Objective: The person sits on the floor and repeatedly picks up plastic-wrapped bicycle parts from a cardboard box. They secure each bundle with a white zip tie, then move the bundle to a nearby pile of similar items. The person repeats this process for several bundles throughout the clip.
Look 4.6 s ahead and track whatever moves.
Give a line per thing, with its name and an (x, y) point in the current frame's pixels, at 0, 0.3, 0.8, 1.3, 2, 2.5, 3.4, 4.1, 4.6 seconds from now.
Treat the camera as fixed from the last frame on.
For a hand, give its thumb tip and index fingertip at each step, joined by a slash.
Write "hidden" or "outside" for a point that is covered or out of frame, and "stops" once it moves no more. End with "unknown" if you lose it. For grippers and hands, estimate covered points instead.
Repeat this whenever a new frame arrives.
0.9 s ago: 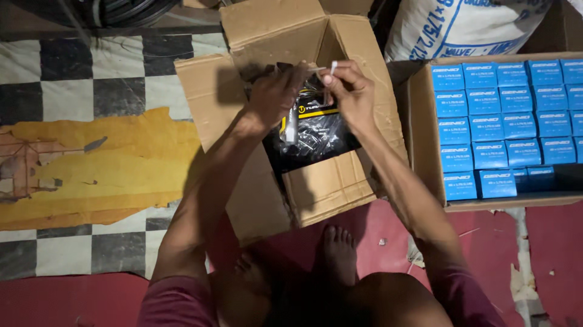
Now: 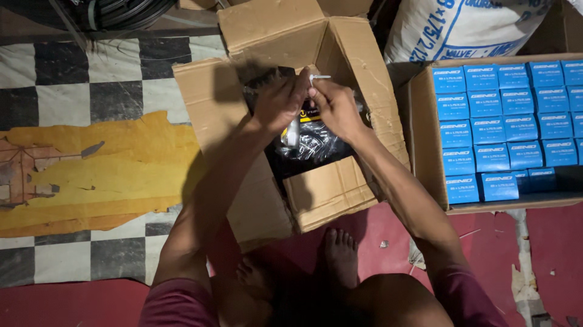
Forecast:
bundle of plastic-wrapped bicycle parts with black and yellow labels: (312, 129) (310, 129) (309, 127) (321, 133) (312, 121) (330, 82) hidden hidden hidden
white zip tie: (316, 78) (311, 76) (303, 81) (338, 62) (322, 65) outside hidden hidden hidden
left hand: (302, 88)/(308, 66) (304, 90)/(309, 68) (292, 95)/(289, 89) (342, 69)/(337, 74) (303, 88)/(304, 89) (320, 23)/(327, 17) unknown
right hand: (311, 88)/(307, 83) (317, 72)/(321, 80) (320, 64)/(322, 74) outside/(386, 21) (355, 40)/(356, 52) (402, 94)/(391, 103) unknown

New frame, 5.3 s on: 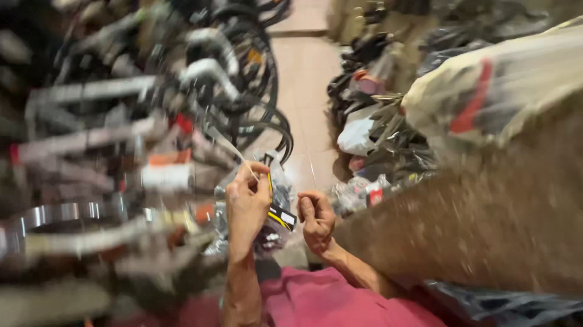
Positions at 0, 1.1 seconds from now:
bundle of plastic-wrapped bicycle parts with black and yellow labels: (260, 207) outside
white zip tie: (237, 154) outside
left hand: (264, 177)/(266, 176) outside
right hand: (303, 200)/(301, 194) outside

